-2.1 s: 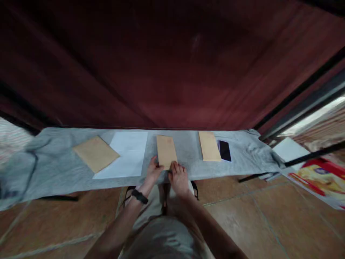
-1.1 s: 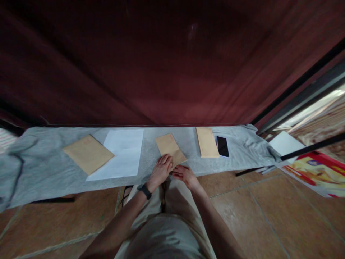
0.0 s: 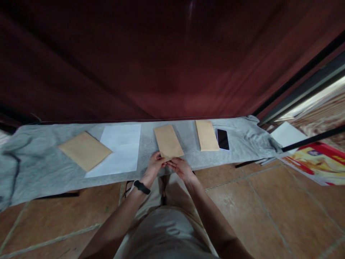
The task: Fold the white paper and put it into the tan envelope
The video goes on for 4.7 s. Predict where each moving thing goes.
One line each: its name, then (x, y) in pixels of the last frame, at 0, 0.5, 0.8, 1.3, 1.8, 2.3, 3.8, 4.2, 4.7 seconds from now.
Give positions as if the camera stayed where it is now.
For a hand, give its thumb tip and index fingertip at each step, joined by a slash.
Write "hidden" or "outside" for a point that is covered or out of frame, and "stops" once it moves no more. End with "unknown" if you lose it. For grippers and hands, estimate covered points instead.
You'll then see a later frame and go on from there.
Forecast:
left hand: (169, 158)/(165, 154) (160, 160)/(159, 153) (165, 143)/(166, 136) (171, 139)/(175, 133) (173, 153)/(176, 145) (173, 170)/(176, 161) (164, 177)/(164, 164) stops
right hand: (172, 158)/(171, 160) (171, 161)/(169, 152) (170, 161)/(169, 152) (170, 161)/(169, 152) (176, 160)/(176, 148) (173, 160)/(172, 151) (168, 145)/(170, 138) (164, 142)/(166, 135) (168, 149)/(170, 140)

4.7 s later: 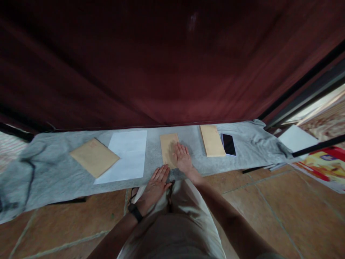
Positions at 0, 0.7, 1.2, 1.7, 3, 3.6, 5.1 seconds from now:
tan envelope: (170, 151) (172, 150) (173, 150) (170, 146) (171, 153) (185, 154) (213, 138)
left hand: (170, 183)/(171, 170) (175, 181)/(172, 166) (169, 172)/(169, 166) (169, 165)/(169, 159) (158, 162)/(161, 166) (181, 172)/(185, 172) (207, 150)/(205, 147)
right hand: (174, 154)/(175, 145) (179, 175)/(179, 163) (185, 168)/(185, 162) (179, 161)/(177, 158) (176, 168)/(178, 171) (193, 162)/(185, 164) (223, 150)/(222, 149)

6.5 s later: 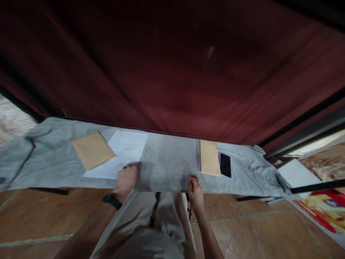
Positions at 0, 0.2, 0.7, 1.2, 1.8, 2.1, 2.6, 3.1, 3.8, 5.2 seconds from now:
white paper sheet: (122, 154) (129, 159) (172, 158) (170, 160) (169, 162) (170, 162) (169, 164) (168, 163) (170, 161) (168, 159)
left hand: (132, 170)/(134, 172) (145, 168)/(148, 167) (187, 182)/(186, 177) (153, 170)/(153, 160) (166, 165)/(167, 158) (171, 163)/(172, 154) (163, 154)/(162, 146) (167, 149)/(168, 143) (164, 188)/(169, 174) (151, 164)/(150, 168)
right hand: (191, 184)/(188, 177) (189, 181)/(186, 176) (186, 168)/(184, 168) (184, 165)/(183, 165) (172, 167)/(171, 159) (169, 168)/(170, 159) (180, 162)/(181, 156) (175, 151)/(177, 145) (176, 179)/(175, 169) (184, 166)/(183, 171)

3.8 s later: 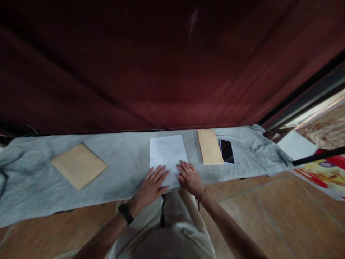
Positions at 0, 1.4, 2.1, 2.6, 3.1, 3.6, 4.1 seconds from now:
white paper sheet: (169, 160) (167, 158) (166, 155) (166, 152) stops
left hand: (167, 189)/(170, 174) (149, 167)/(149, 171) (150, 160)/(149, 164) (150, 152)/(149, 154) (150, 150)/(148, 151) (150, 150)/(148, 151) (158, 150)/(157, 144)
right hand: (179, 177)/(176, 167) (185, 162)/(185, 167) (183, 155)/(183, 157) (182, 148)/(183, 149) (181, 145)/(184, 145) (171, 152)/(171, 145) (170, 154)/(172, 147)

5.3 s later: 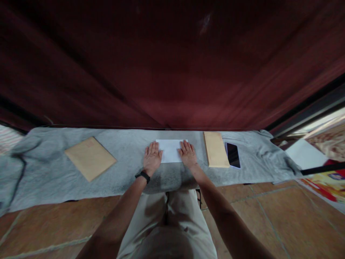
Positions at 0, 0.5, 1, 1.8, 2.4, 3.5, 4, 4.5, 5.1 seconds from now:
white paper sheet: (171, 151) (172, 150) (172, 151) (172, 150) (172, 152) (177, 157) (176, 146) (170, 159) (170, 158)
left hand: (161, 152)/(157, 144) (177, 152)/(177, 144) (164, 152)/(159, 143) (159, 154)/(154, 146) (158, 155)/(156, 148) (179, 172)/(182, 161) unknown
right hand: (180, 150)/(181, 143) (182, 151)/(185, 144) (182, 151)/(184, 144) (192, 155)/(193, 149) (187, 158)/(187, 161) (184, 171)/(185, 169) (188, 155)/(182, 153) (181, 166)/(176, 161) (176, 165)/(175, 156)

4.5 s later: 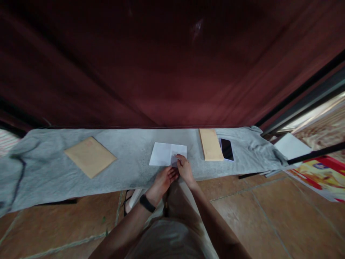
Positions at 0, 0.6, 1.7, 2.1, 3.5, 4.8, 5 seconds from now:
white paper sheet: (168, 155) (168, 154) (169, 155) (170, 155) (166, 141) (173, 160) (173, 158)
right hand: (179, 161)/(174, 157) (174, 160)/(173, 152) (167, 157)/(169, 150) (177, 158)/(180, 150) (191, 163)/(191, 156) (188, 174)/(182, 172) (188, 171)/(184, 170)

